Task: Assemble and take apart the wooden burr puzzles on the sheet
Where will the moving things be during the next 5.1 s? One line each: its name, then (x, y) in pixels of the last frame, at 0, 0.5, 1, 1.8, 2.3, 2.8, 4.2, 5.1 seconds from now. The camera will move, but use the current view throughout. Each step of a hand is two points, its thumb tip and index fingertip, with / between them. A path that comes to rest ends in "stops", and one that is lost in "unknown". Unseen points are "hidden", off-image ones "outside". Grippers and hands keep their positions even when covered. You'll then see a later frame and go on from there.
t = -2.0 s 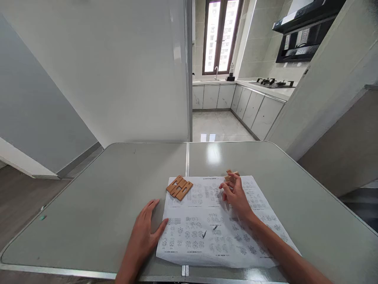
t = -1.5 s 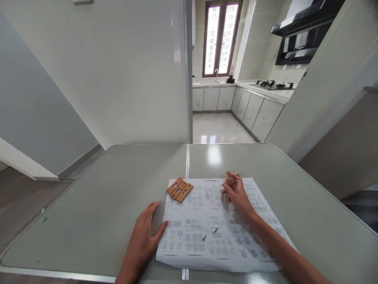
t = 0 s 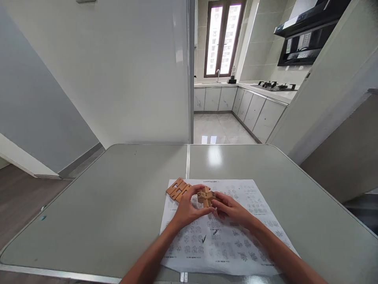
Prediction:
left hand: (215, 210)/(207, 189) (218, 217)/(211, 192) (216, 214)/(210, 192) (219, 220)/(213, 195) (218, 215)/(210, 192) (216, 208)/(208, 192) (204, 193)/(205, 188) (212, 202)/(204, 186)
right hand: (213, 200)/(210, 205) (213, 206)/(209, 207) (212, 206)/(213, 213) (212, 210)/(213, 215) (210, 205)/(213, 205) (209, 205)/(209, 198) (208, 204)/(208, 197) (218, 192)/(214, 190)

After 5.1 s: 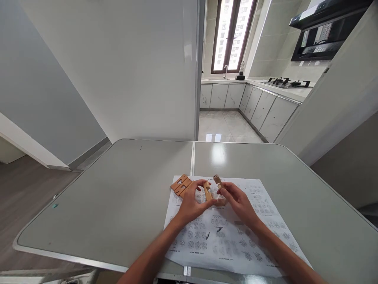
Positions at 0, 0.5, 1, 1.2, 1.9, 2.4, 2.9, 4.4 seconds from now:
light wooden notched burr puzzle: (212, 192) (214, 201) (214, 200) (213, 196) (212, 200) (212, 200) (213, 200) (211, 203)
left hand: (216, 199)/(208, 183) (224, 221)/(216, 197) (225, 218)/(216, 197) (219, 209)/(210, 188) (219, 213)/(208, 198) (217, 210)/(210, 195) (220, 212)/(212, 193) (220, 211)/(211, 195)
right hand: (223, 190)/(218, 188) (218, 193)/(218, 192) (219, 192)/(219, 191) (221, 191)/(221, 192) (221, 195)/(222, 196) (220, 197)/(220, 199) (219, 193)/(219, 200) (219, 194)/(218, 199)

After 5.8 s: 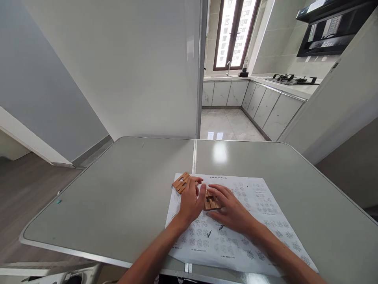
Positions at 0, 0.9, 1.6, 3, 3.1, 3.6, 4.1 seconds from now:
light wooden notched burr puzzle: (212, 200) (211, 201) (208, 205) (172, 213) stops
left hand: (202, 184)/(203, 183) (178, 170)/(185, 174) (157, 175)/(159, 178) (160, 178)/(162, 181) stops
right hand: (212, 211)/(207, 191) (211, 210)/(205, 195) (209, 215)/(203, 199) (174, 227)/(165, 207) (176, 222)/(169, 203) (176, 225)/(166, 208) (170, 230)/(160, 208)

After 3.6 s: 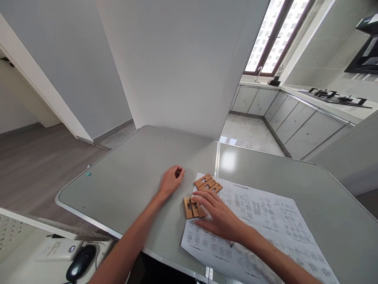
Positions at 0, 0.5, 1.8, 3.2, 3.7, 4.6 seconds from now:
flat brown wooden plate with slot: (216, 189) (216, 189) hidden (245, 219) (248, 218) (261, 223)
flat brown wooden plate with notched slot: (209, 185) (209, 185) hidden (237, 212) (240, 210) (242, 224)
flat brown wooden plate with notched slot: (203, 180) (203, 180) hidden (234, 203) (241, 201) (241, 201)
left hand: (184, 170)/(184, 174) (184, 170)/(185, 174) (187, 174)/(187, 176) (194, 183)/(190, 177) (233, 224)/(238, 211) (236, 233)/(241, 228)
right hand: (198, 221)/(191, 201) (190, 223)/(183, 200) (203, 195)/(197, 180) (241, 224)/(239, 201) (246, 228)/(252, 206) (258, 235)/(266, 216)

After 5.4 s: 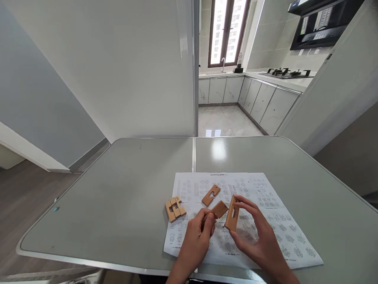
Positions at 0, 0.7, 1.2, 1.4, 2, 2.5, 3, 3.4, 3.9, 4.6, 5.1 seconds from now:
flat brown wooden plate with slot: (233, 213) (233, 225) (231, 232) (231, 230) (235, 229) (230, 235) (233, 238) (231, 234) (225, 230) (228, 231) (224, 228)
flat brown wooden plate with notched slot: (218, 211) (222, 228) (222, 232) (222, 231) (227, 229) (232, 233) (234, 234) (233, 231) (229, 228) (230, 228) (222, 230)
left hand: (214, 213)/(216, 225) (216, 221)/(206, 236) (218, 224)/(209, 238) (218, 222)/(211, 238) (223, 220)/(218, 236) (227, 226)/(223, 242) (228, 227)/(221, 243) (227, 226)/(222, 241) (221, 223)/(217, 238) (225, 224)/(218, 240) (220, 221)/(222, 236)
right hand: (234, 227)/(235, 206) (239, 248)/(233, 214) (236, 253)/(229, 215) (237, 253)/(231, 216) (240, 250)/(235, 212) (239, 261)/(233, 220) (241, 264)/(231, 217) (240, 261)/(229, 216) (234, 255)/(222, 211) (239, 258)/(223, 211) (238, 256)/(217, 210)

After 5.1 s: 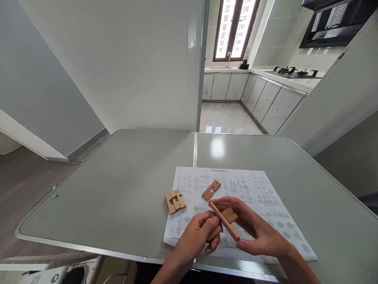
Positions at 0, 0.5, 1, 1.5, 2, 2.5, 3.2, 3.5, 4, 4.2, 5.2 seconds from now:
flat brown wooden plate with slot: (224, 221) (202, 207) (199, 206) (199, 205) (199, 205) (197, 206) (193, 205) (193, 205) (193, 203) (193, 204) (211, 208)
flat brown wooden plate with notched slot: (222, 223) (200, 210) (199, 210) (199, 210) (199, 210) (197, 211) (196, 210) (196, 210) (197, 205) (197, 204) (206, 213)
flat brown wooden plate with notched slot: (211, 190) (211, 190) (211, 190) (228, 192) (235, 200) (232, 203) (212, 210) (209, 210) (206, 214) (204, 215) (204, 206)
left hand: (221, 214)/(221, 228) (200, 207)/(205, 216) (198, 208)/(204, 215) (197, 209)/(204, 214) (196, 208)/(204, 214) (195, 208)/(201, 216) (193, 207)/(200, 213) (194, 208)/(199, 214) (194, 209)/(200, 216) (193, 207)/(201, 215) (206, 221)/(212, 227)
right hand: (238, 248)/(218, 204) (219, 194)/(218, 183) (208, 196)/(210, 181) (220, 199)/(228, 181) (234, 198)/(231, 187) (234, 198)/(235, 212) (218, 207)/(211, 211) (216, 206)/(209, 211) (212, 209)/(204, 210) (215, 209)/(204, 209) (214, 207)/(209, 206)

